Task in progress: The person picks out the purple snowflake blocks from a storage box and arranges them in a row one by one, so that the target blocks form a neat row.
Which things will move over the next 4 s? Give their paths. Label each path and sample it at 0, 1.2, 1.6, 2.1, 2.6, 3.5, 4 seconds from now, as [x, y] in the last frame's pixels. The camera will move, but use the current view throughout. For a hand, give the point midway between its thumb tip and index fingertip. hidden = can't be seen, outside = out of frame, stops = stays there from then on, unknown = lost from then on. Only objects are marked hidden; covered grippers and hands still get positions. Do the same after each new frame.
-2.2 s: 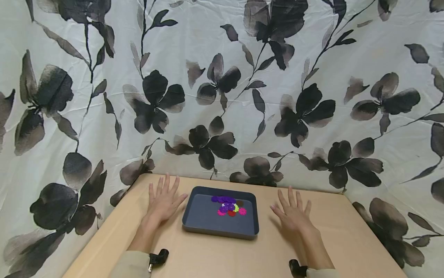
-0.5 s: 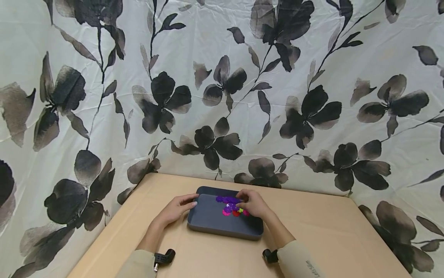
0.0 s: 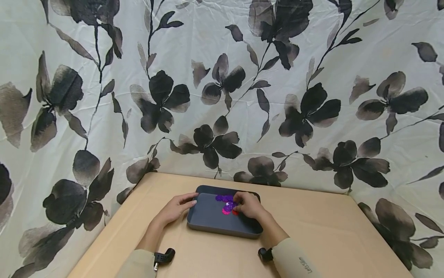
purple snowflake block: [233, 205] [237, 205] [249, 195] [264, 199] [267, 208] [266, 215] [269, 212]
right hand: [232, 207] [237, 203] [248, 196] [264, 198] [267, 207] [266, 215] [265, 198]

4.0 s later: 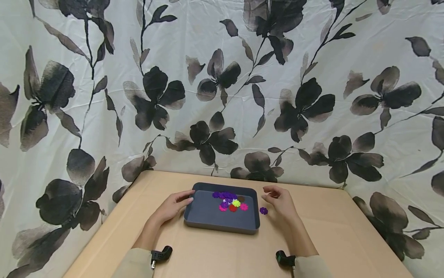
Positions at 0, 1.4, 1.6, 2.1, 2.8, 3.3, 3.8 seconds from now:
purple snowflake block: [225, 205] [225, 202] [225, 202] [225, 201] [228, 196] [237, 190] [251, 189]
right hand: [262, 194] [223, 203] [223, 204] [224, 205] [226, 199] [236, 192] [250, 189]

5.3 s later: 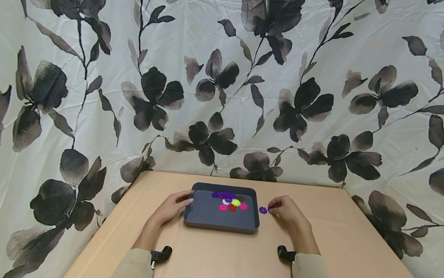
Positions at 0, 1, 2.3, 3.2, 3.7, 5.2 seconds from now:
right hand: [269, 211] [267, 203] [232, 192] [229, 198] [230, 199] [234, 192]

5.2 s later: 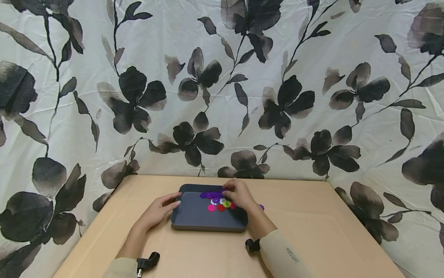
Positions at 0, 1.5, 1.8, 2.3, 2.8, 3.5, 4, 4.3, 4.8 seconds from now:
purple snowflake block: [224, 195] [245, 187] [254, 193] [264, 200] [268, 205] stops
right hand: [222, 191] [244, 189] [253, 193] [264, 201] [268, 207] [267, 209] [256, 191] [244, 189] [224, 188]

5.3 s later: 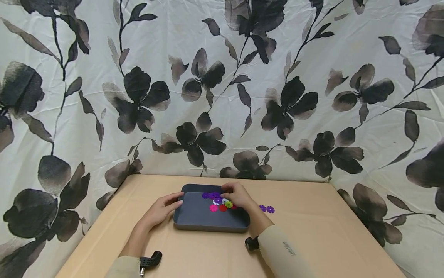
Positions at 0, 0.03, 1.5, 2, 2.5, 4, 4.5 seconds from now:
purple snowflake block: [219, 201] [219, 201] [218, 201] [219, 200] [219, 199] [245, 188] [253, 189]
right hand: [220, 193] [220, 193] [219, 198] [220, 200] [218, 198] [243, 188] [252, 189]

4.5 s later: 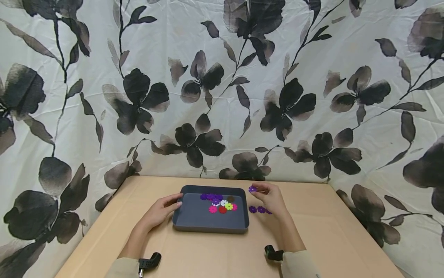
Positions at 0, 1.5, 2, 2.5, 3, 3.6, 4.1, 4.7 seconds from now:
purple snowflake block: [252, 189] [278, 207] [277, 210] stops
right hand: [251, 190] [277, 209] [276, 212] [277, 188] [252, 184] [224, 190] [216, 196] [219, 197]

